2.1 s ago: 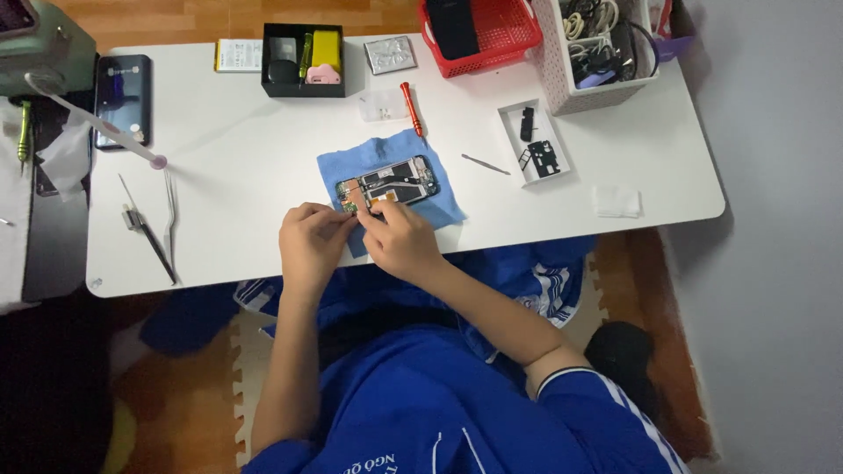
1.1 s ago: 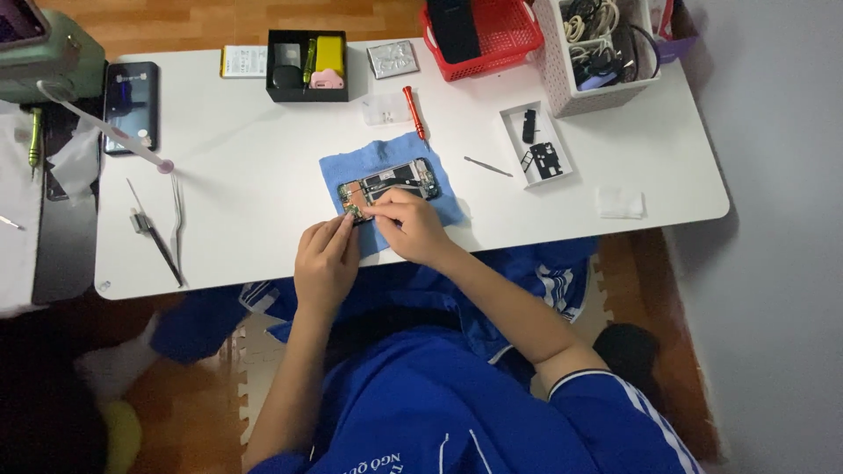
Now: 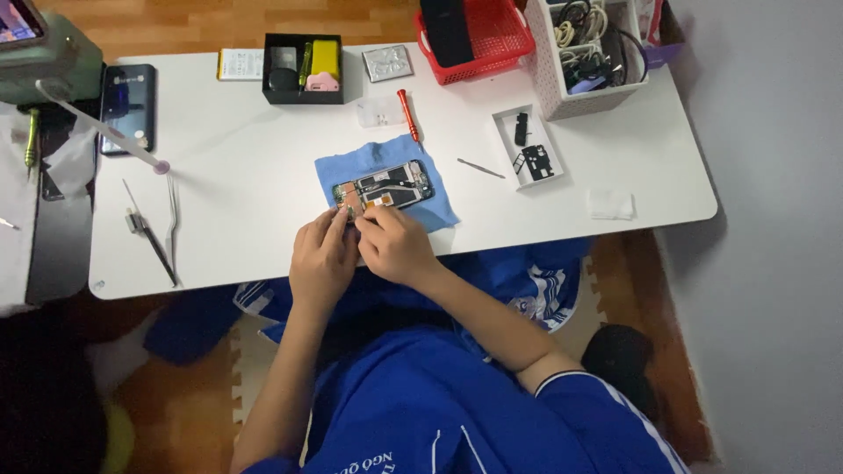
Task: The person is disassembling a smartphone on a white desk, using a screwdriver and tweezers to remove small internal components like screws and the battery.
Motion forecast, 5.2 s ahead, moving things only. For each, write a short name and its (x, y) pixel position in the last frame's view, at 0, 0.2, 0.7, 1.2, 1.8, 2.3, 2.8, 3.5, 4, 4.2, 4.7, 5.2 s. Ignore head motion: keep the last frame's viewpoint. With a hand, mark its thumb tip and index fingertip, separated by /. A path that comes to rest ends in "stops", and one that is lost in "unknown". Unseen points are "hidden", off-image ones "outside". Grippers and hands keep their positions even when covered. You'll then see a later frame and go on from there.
small black speaker module: (522, 128) (522, 128) (522, 128) (522, 128) (522, 128) (525, 119) (508, 118) (422, 181) stops
right hand: (368, 229)/(358, 226) (378, 233)/(363, 227) (465, 226)/(454, 223) (487, 206)/(491, 186) (518, 146)/(529, 132) (518, 132)/(536, 129) (514, 129)/(518, 127) (409, 167)/(402, 171) (406, 163)/(400, 162) (417, 163)/(411, 149) (413, 190)/(408, 160) (411, 198)/(407, 166)

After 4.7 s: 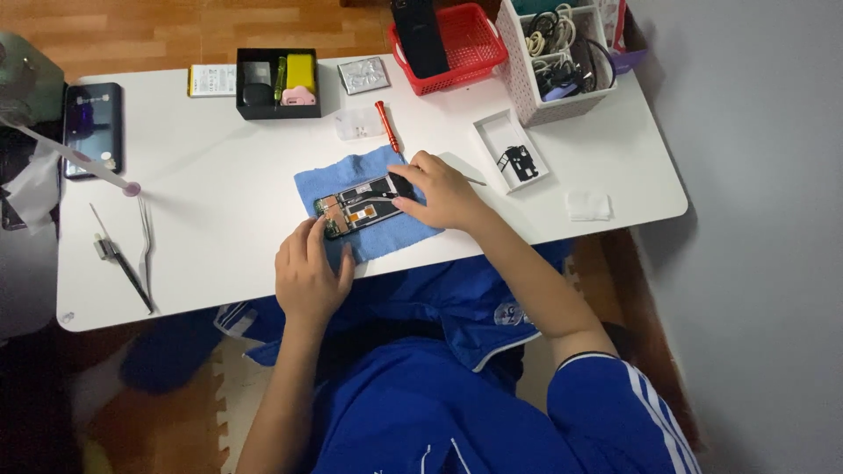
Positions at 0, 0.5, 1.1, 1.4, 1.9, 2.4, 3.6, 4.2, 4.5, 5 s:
white battery with yellow edges: (212, 80) (212, 80) (212, 80) (212, 80) (212, 80) (212, 80) (271, 272) (370, 216) (377, 216) (376, 201)
left hand: (346, 245)/(323, 217) (347, 245)/(324, 218) (348, 245)/(326, 219) (329, 234)/(316, 213) (324, 213)/(311, 217) (334, 198)/(322, 199) (303, 301)/(267, 267) (359, 229)/(372, 208) (369, 229)/(382, 209) (374, 224)/(376, 197)
right hand: (397, 201)/(391, 171) (395, 208)/(389, 176) (402, 199)/(403, 192) (404, 196)/(406, 194) (410, 193)/(404, 191) (405, 181)/(400, 166) (399, 157)/(398, 159) stops

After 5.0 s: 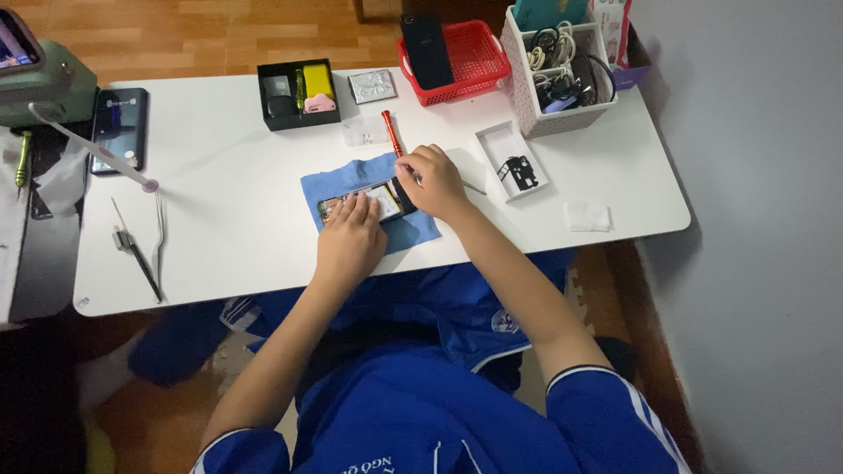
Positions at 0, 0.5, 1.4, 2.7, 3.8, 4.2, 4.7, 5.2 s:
black motherboard cover: (522, 172) (522, 172) (522, 172) hidden (535, 164) (505, 139) (336, 208) (321, 220)
left hand: (374, 227)/(378, 200) (379, 221)/(379, 199) (376, 222)/(378, 210) (348, 231)/(325, 201) (346, 230)/(325, 202) (344, 228)/(322, 199) (339, 227)/(316, 199) (337, 235)/(302, 189)
right hand: (397, 167)/(397, 165) (397, 170)/(395, 167) (388, 188)/(389, 171) (487, 141)/(485, 136) (536, 151)/(540, 140) (518, 131)/(521, 116) (335, 192)/(328, 180) (322, 213)/(319, 197)

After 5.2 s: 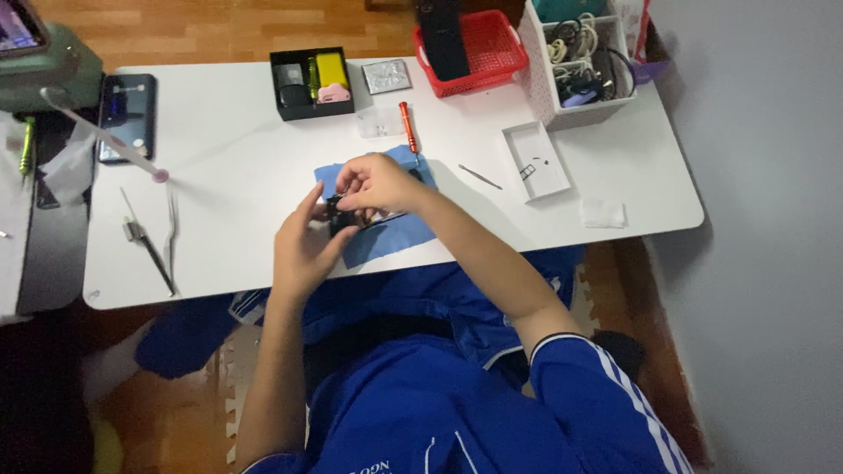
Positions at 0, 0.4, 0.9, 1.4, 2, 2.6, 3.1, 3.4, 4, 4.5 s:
black motherboard cover: (340, 215) (313, 229) stops
left hand: (354, 231)/(321, 183) (310, 214)/(298, 203) (310, 212)/(298, 200) (310, 213)/(300, 201) (311, 213)/(302, 202) stops
right hand: (339, 208)/(335, 191) (517, 145)/(517, 138) (551, 163)/(551, 163) (553, 162)/(556, 166) (551, 165)/(553, 163) (550, 167)/(552, 163) (541, 170)/(542, 169) stops

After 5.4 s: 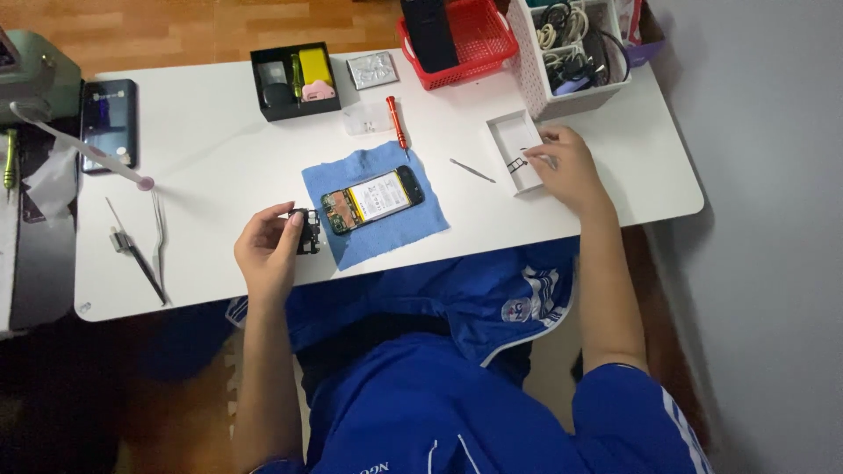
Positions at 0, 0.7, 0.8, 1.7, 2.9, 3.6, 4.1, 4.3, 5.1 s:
tiny dark phone component: (524, 154) (525, 163) (525, 164) (525, 163) (362, 167) (342, 170) (352, 154) (357, 145) (359, 141)
right hand: (531, 155)/(525, 154) (530, 167)/(530, 162) (530, 166)/(530, 163) (530, 165)/(533, 161) (362, 167)/(364, 162) (352, 167)/(341, 171) (362, 148)/(352, 154) (365, 143)/(356, 144) (373, 138)/(357, 140)

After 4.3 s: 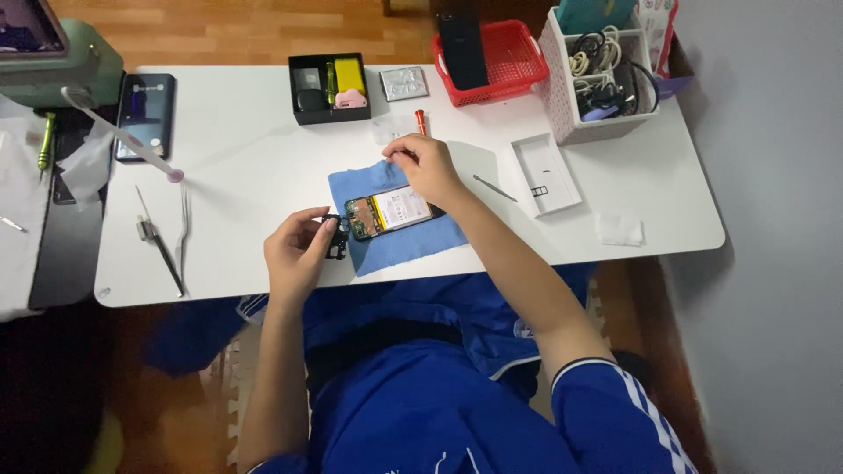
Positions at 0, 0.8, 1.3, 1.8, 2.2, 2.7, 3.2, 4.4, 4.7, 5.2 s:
tiny dark phone component: (386, 155) (388, 151) (386, 154) (384, 161) (377, 169) (370, 192) (367, 198) (369, 202) hidden hidden
right hand: (394, 154)/(385, 154) (401, 150)/(386, 151) (396, 153)/(385, 152) (388, 166)/(381, 158) (384, 173)/(377, 166) (372, 195)/(371, 190) (372, 203)/(367, 198) (377, 205)/(372, 206) (375, 209)/(372, 209) (366, 210)/(378, 213)

